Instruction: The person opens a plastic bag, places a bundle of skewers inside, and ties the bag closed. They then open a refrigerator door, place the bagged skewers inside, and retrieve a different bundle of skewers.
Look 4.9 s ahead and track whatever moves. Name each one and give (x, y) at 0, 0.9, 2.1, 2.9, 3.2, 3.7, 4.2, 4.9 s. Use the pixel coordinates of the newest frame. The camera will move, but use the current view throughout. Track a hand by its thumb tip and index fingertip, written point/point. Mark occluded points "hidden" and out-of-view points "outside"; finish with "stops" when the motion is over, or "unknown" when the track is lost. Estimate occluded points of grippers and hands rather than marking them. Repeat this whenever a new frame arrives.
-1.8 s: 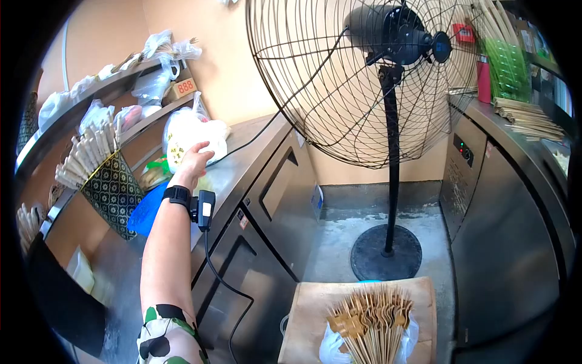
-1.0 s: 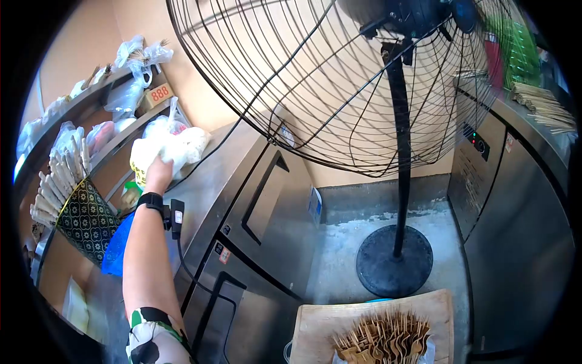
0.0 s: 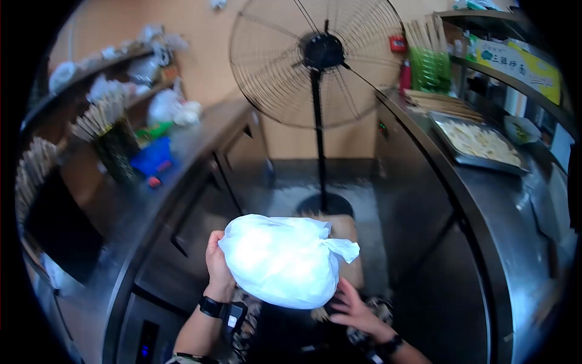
stuffed white plastic bag with yellow print: (282, 259) (267, 324) (265, 322) (264, 316) (266, 317) (267, 318) (272, 319) (257, 316)
left hand: (230, 236)/(228, 238) (257, 329)/(260, 321) (234, 321)/(229, 317) (250, 330)/(258, 315) (244, 319)/(246, 313) (238, 313)/(244, 306) (243, 325)/(250, 301) (232, 307)/(235, 302)
right hand: (331, 316)/(340, 280) (299, 340)/(296, 320) (318, 320)/(318, 313) (285, 343)/(278, 332) (313, 328)/(308, 322) (277, 348)/(268, 327) (347, 306)/(337, 301) (292, 327)/(290, 302)

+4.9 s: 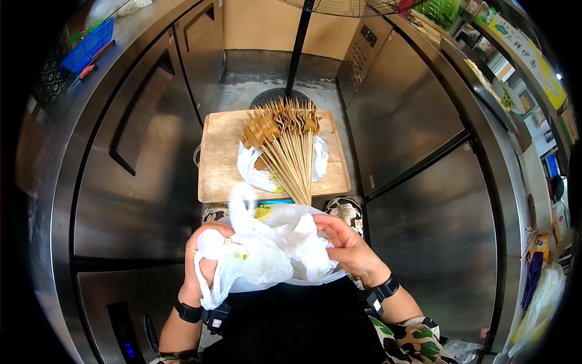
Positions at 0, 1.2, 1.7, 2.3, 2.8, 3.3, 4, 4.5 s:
stuffed white plastic bag with yellow print: (271, 250) (277, 254) (273, 257) (274, 245) (266, 241) (270, 258) (293, 248) (308, 240)
empty white plastic bag with yellow print: hidden hidden (305, 235) (314, 279) (337, 302) (367, 247) (330, 284) (349, 284)
left hand: (231, 246)/(231, 235) (271, 253)/(273, 239) (280, 246)/(280, 217) (266, 237)/(270, 227) (290, 263)/(282, 217) (264, 241)/(282, 247) (282, 276)/(298, 269) (283, 268)/(294, 267)
right hand: (321, 254)/(311, 218) (277, 262)/(265, 247) (320, 245)/(318, 220) (310, 279)/(308, 262) (334, 300)/(315, 286) (373, 242)/(360, 227) (295, 275)/(287, 271) (308, 279)/(298, 268)

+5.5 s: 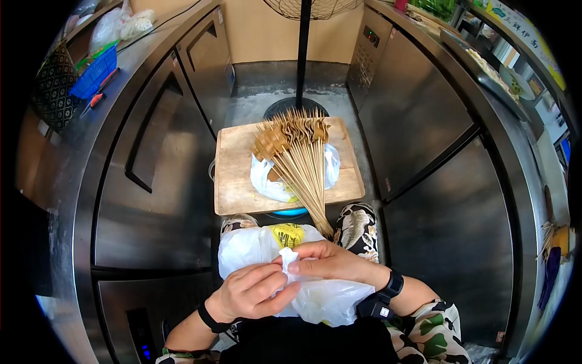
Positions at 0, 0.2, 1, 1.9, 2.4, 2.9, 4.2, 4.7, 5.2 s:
stuffed white plastic bag with yellow print: (266, 259) (265, 260) (266, 259) (269, 258) (268, 245) (262, 246) (81, 113) (61, 112) (61, 112)
empty white plastic bag with yellow print: (329, 300) (336, 293) (346, 283) (329, 301) (322, 280) (324, 279) (383, 263) (326, 250) (294, 222)
left hand: (284, 287)/(295, 287) (278, 281)/(292, 267) (258, 285)/(261, 292) (279, 271)/(282, 272) (277, 292)/(287, 292) (286, 285)/(292, 282) (40, 177)/(36, 170) (219, 211)/(207, 169) (250, 234)/(244, 226)
right hand: (291, 268)/(278, 266) (306, 260)/(291, 258) (331, 251)/(323, 247) (311, 277)/(300, 269) (283, 264)/(277, 264) (289, 273)/(278, 270) (360, 281)/(361, 278) (352, 237)/(340, 220) (350, 207)/(351, 204)

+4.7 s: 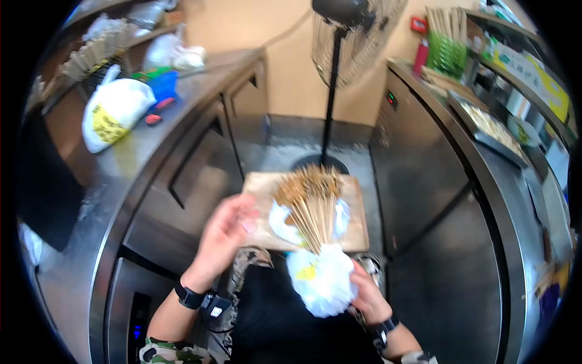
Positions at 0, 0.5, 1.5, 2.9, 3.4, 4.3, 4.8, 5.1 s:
empty white plastic bag with yellow print: (321, 280) (299, 255) (283, 259) (301, 261) (312, 262) (273, 250) (244, 240) (241, 236)
left hand: (246, 225)/(242, 197) (262, 260)/(258, 251) (283, 271)/(284, 253) (278, 259)/(273, 243) (244, 263)/(253, 246) (221, 266)/(216, 270) (198, 249)/(196, 231) (207, 258)/(205, 240)
right hand: (344, 272)/(337, 258) (346, 249)/(347, 246) (301, 276)/(294, 264) (325, 264)/(322, 256) (378, 249)/(379, 244) (331, 251)/(328, 244) (314, 261)/(314, 241) (315, 252)/(331, 234)

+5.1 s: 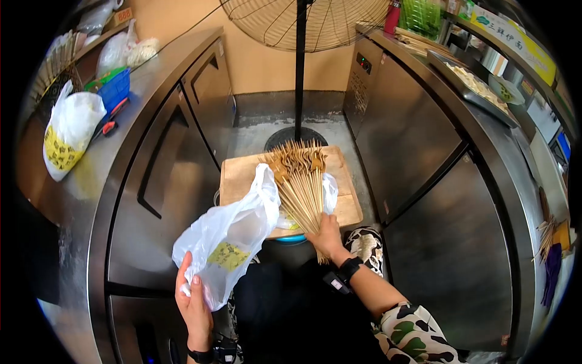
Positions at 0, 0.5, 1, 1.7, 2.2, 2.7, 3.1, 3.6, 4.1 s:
empty white plastic bag with yellow print: (227, 241) (240, 245) (241, 250) (258, 236) (353, 260) (357, 269) (246, 232) (251, 248) (250, 250)
bundle of tofu skin skewers: (300, 188) (301, 183) (340, 160) (387, 174) (272, 235) (306, 222) (323, 215) (299, 211) (315, 223)
left hand: (196, 275)/(188, 254) (174, 278)/(180, 264) (175, 277)/(183, 264) (272, 259)/(262, 228) (269, 268)/(270, 254) (319, 287)/(311, 260) (285, 259)/(282, 248) (295, 285)/(295, 268) (308, 274)/(303, 255)
right hand: (310, 235)/(323, 214) (306, 229)/(327, 200) (338, 218)/(343, 199) (381, 270)/(367, 258) (316, 307)/(330, 255) (321, 317)/(316, 272) (328, 300)/(321, 262) (315, 297)/(310, 254) (310, 292)/(315, 266)

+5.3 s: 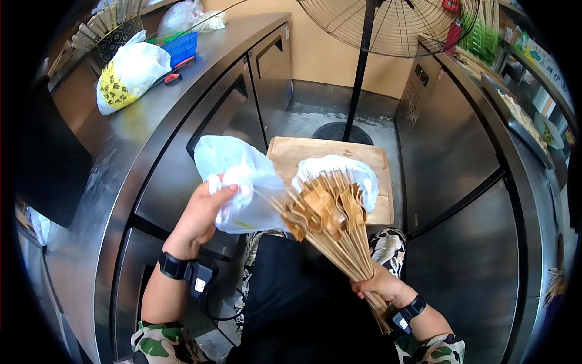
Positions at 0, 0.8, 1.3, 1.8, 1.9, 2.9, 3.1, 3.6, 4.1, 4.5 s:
empty white plastic bag with yellow print: (238, 185) (231, 199) (251, 212) (242, 194) (240, 199) (270, 204) (281, 206) (269, 203) (278, 197) (273, 205)
bundle of tofu skin skewers: (335, 232) (318, 238) (371, 224) (329, 244) (336, 240) (418, 263) (431, 256) (349, 245) (320, 246) (324, 258)
left hand: (234, 185)/(241, 178) (201, 173)/(224, 173) (218, 190)/(244, 185) (227, 171)/(251, 172) (219, 178)/(243, 180) (208, 173)/(224, 166) (229, 171)/(248, 167) (268, 193)/(272, 209) (249, 178)/(271, 179) (237, 195)/(243, 182)
right hand: (354, 289)/(348, 269) (355, 286)/(362, 257) (373, 304)/(369, 273) (363, 309)/(352, 276) (366, 307)/(356, 276) (417, 323)/(393, 304) (425, 324)/(399, 302) (372, 311)/(356, 295) (358, 299)/(358, 269) (364, 300)/(369, 271)

